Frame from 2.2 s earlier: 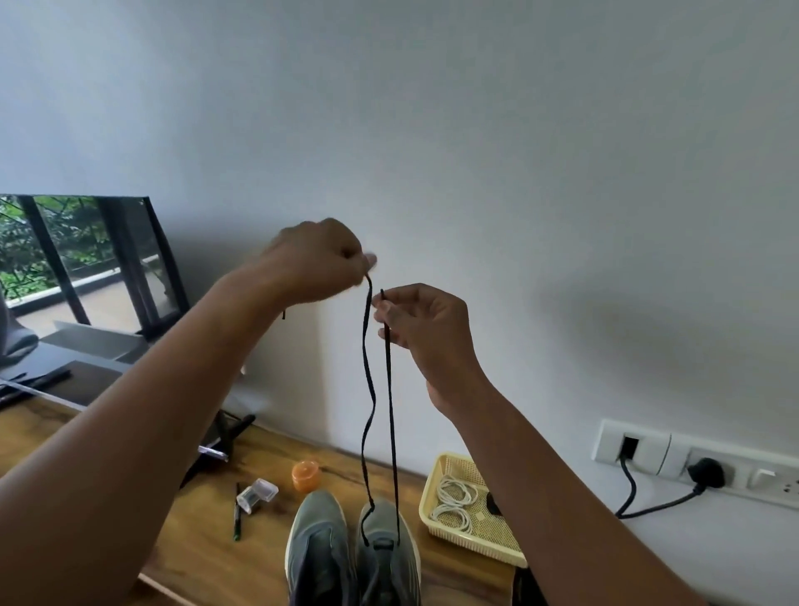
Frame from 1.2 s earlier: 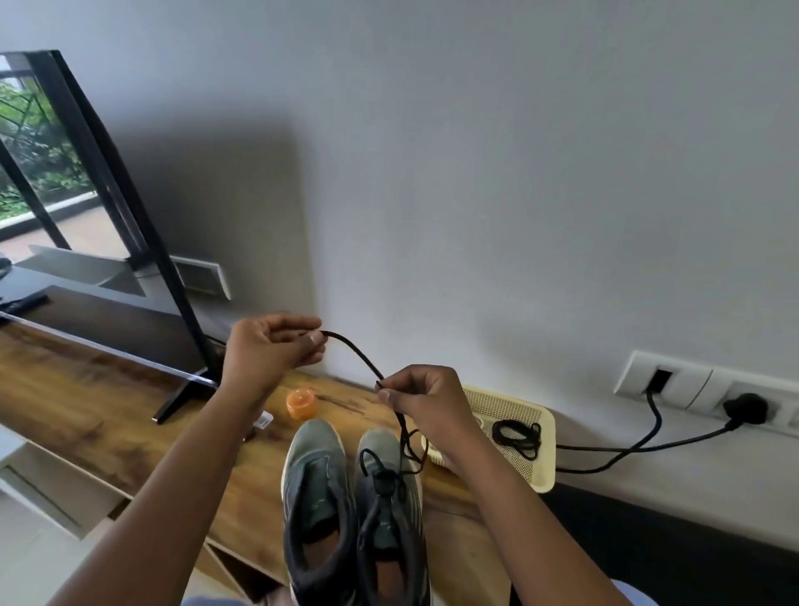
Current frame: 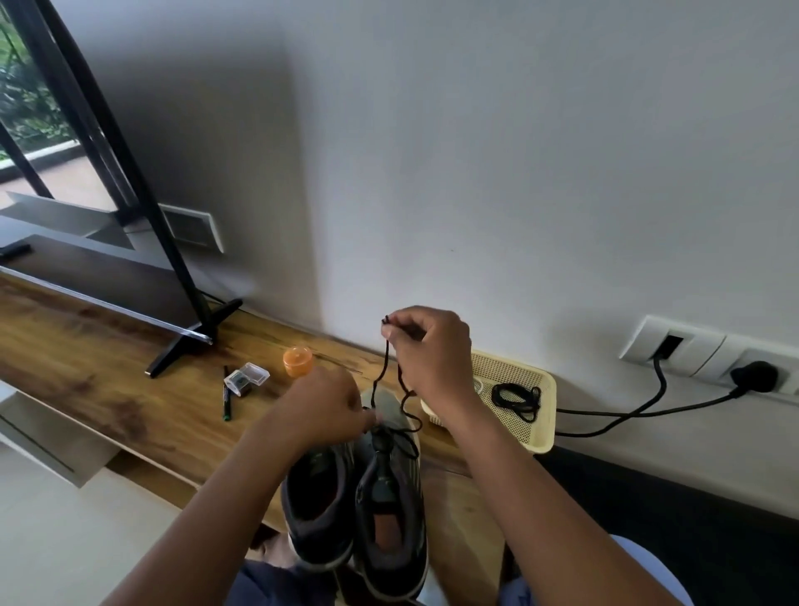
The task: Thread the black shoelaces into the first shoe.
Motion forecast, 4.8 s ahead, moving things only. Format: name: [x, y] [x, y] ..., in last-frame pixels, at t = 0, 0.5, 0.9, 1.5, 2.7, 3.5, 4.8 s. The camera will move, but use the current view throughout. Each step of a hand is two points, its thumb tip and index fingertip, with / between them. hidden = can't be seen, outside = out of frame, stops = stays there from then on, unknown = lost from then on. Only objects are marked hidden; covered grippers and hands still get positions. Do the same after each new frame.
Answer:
black shoelace: [395, 406] [398, 333] [389, 301] [401, 291] [405, 272] [416, 290] [413, 239]
grey sneaker: [388, 497] [394, 461] [381, 435] [389, 423] [392, 442] [396, 451] [402, 461]
left hand: [383, 409]/[352, 420] [426, 475]/[403, 463] [411, 462]/[387, 438] [417, 464]/[401, 428] [422, 470]/[398, 434] [433, 509]/[406, 451] [430, 507]/[400, 450]
right hand: [385, 328]/[384, 326] [391, 175]/[387, 173] [388, 108]/[384, 104] [406, 94]/[404, 94] [420, 12]/[417, 2] outside outside

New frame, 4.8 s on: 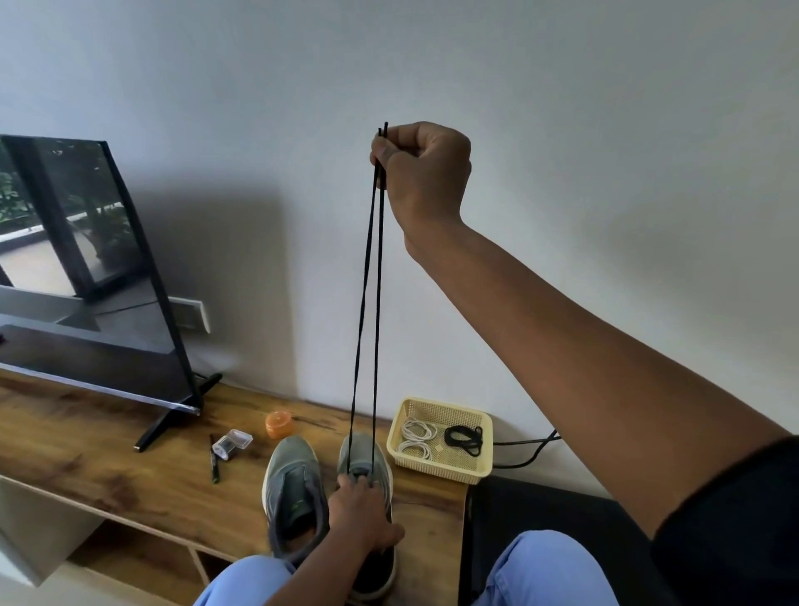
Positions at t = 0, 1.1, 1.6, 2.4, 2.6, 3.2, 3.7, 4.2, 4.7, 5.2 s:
black shoelace: [375, 325] [365, 435] [360, 445] [376, 467] [372, 464] [365, 460] [368, 466] [382, 477] [367, 464] [356, 461]
grey sneaker: [375, 490] [365, 509] [365, 509] [365, 509] [365, 509] [365, 509] [365, 509] [365, 509] [360, 510] [354, 516]
left hand: [399, 528]/[373, 487] [346, 432]/[344, 423] [341, 417]/[343, 421] [351, 472]/[354, 452] [350, 470]/[350, 453] [269, 442]/[266, 444] [345, 461]/[346, 451] [353, 459]/[339, 449] [345, 473]/[340, 463] [348, 459]/[354, 439]
right hand: [379, 155]/[376, 152] [363, 379]/[363, 374] [377, 400]/[375, 397] [403, 467]/[403, 462] [395, 471]/[394, 466] [431, 490]/[428, 483] [387, 478]/[388, 473] [397, 469]/[403, 466] [373, 483]/[376, 482] [366, 513]/[358, 487]

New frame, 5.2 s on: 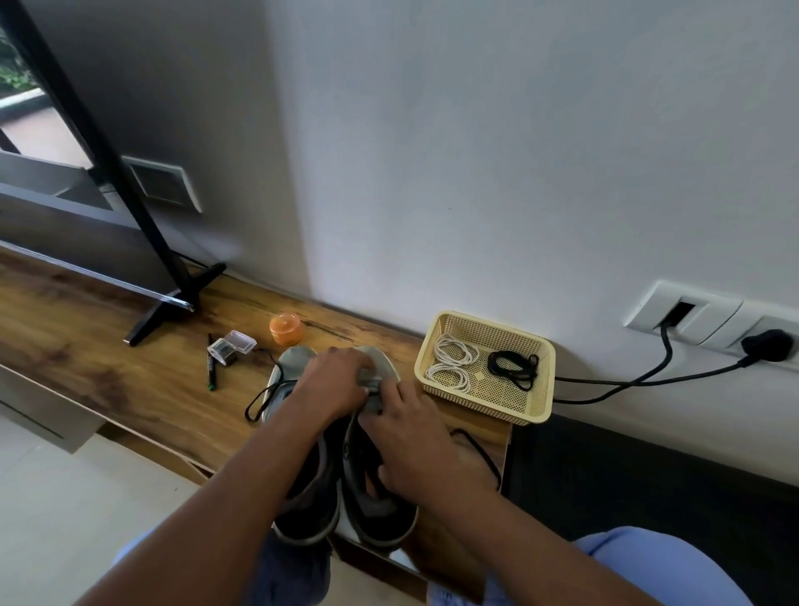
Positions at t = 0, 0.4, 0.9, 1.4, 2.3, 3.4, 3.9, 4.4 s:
black shoelace: [373, 386] [369, 388] [403, 418] [407, 420] [411, 426] [349, 386] [353, 382] [349, 362]
grey sneaker: [315, 475] [315, 475] [315, 475] [315, 475] [315, 475] [303, 447] [319, 407] [319, 377]
left hand: [364, 384]/[372, 359] [360, 383]/[363, 372] [359, 378]/[352, 375] [360, 413]/[349, 401] [355, 410]/[348, 399] [304, 436]/[330, 381] [322, 399]/[349, 352] [374, 398]/[357, 398]
right hand: [381, 456]/[373, 423] [377, 445]/[376, 447] [442, 424]/[436, 419] [455, 456]/[445, 447] [405, 412]/[406, 399] [383, 405]/[373, 405] stops

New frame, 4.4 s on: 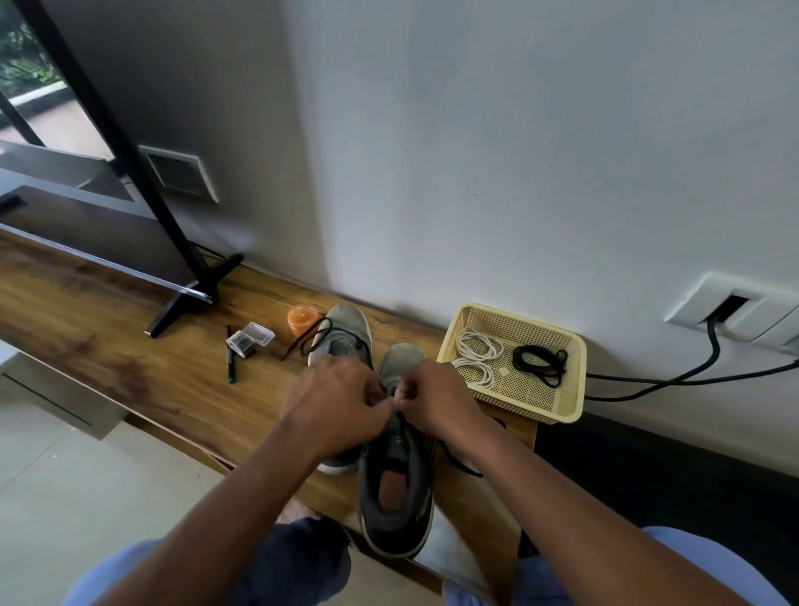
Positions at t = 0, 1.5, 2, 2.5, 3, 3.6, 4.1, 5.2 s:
black shoelace: [370, 357] [382, 388] [380, 385] [381, 381] [376, 381] [392, 390] [369, 376] [365, 382]
left hand: [396, 396]/[378, 395] [368, 397]/[376, 401] [371, 396]/[380, 399] [373, 394]/[382, 405] [387, 409]/[375, 387] [387, 394]/[381, 397] [309, 318]/[313, 329] [302, 355]/[310, 346]
right hand: [406, 402]/[398, 408] [394, 408]/[397, 393] [392, 406]/[401, 392] [398, 395]/[396, 380] [399, 407]/[398, 387] [397, 403]/[390, 397] [393, 406]/[386, 394] [388, 406]/[389, 390]

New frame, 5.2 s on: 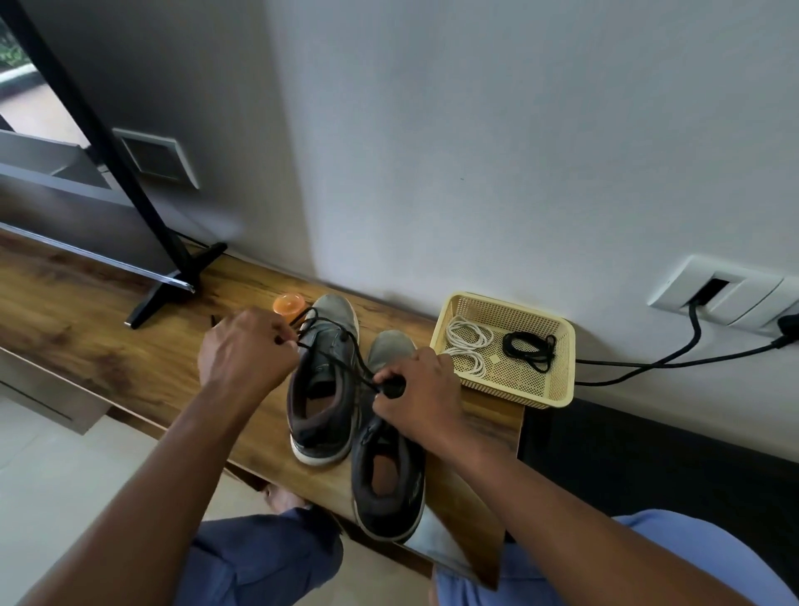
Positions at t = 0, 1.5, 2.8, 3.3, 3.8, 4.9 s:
black shoelace: [352, 369] [356, 378] [365, 343] [363, 342] [322, 333] [350, 300]
left hand: [288, 343]/[295, 334] [311, 338]/[321, 316] [355, 335]/[357, 327] [373, 335]/[380, 340] [262, 260]/[241, 313] [208, 259]/[217, 289]
right hand: [376, 393]/[376, 377] [378, 395]/[408, 377] [357, 353]/[360, 340] [360, 332]/[361, 335] [366, 359]/[365, 359] [415, 314]/[407, 328]

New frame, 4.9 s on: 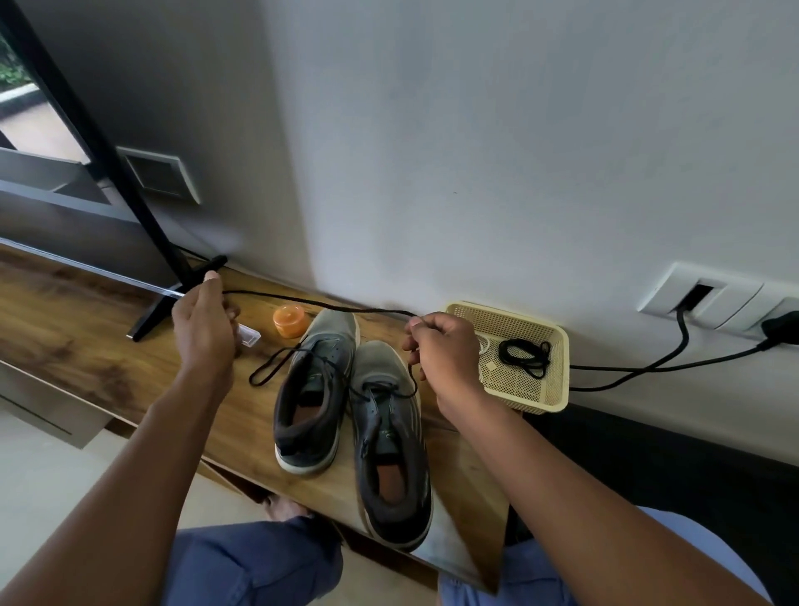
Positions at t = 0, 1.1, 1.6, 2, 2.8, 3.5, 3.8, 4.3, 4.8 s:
black shoelace: [350, 310] [386, 371] [391, 362] [370, 348] [377, 351] [375, 351] [379, 350] [382, 347] [412, 356]
left hand: [211, 273]/[221, 301] [369, 346]/[358, 348] [380, 393]/[393, 394] [369, 370]/[374, 369] [392, 392]/[392, 392] [394, 389]/[391, 393] [393, 388]/[393, 389] [405, 401]/[408, 386] [414, 396]/[404, 378]
right hand: [412, 322]/[404, 336] [382, 432]/[407, 398] [383, 414]/[390, 390] [389, 420]/[398, 394] [421, 414]/[406, 404] [412, 407]/[401, 400] [411, 397]/[407, 398] [408, 383]/[412, 385] [431, 333]/[432, 339]

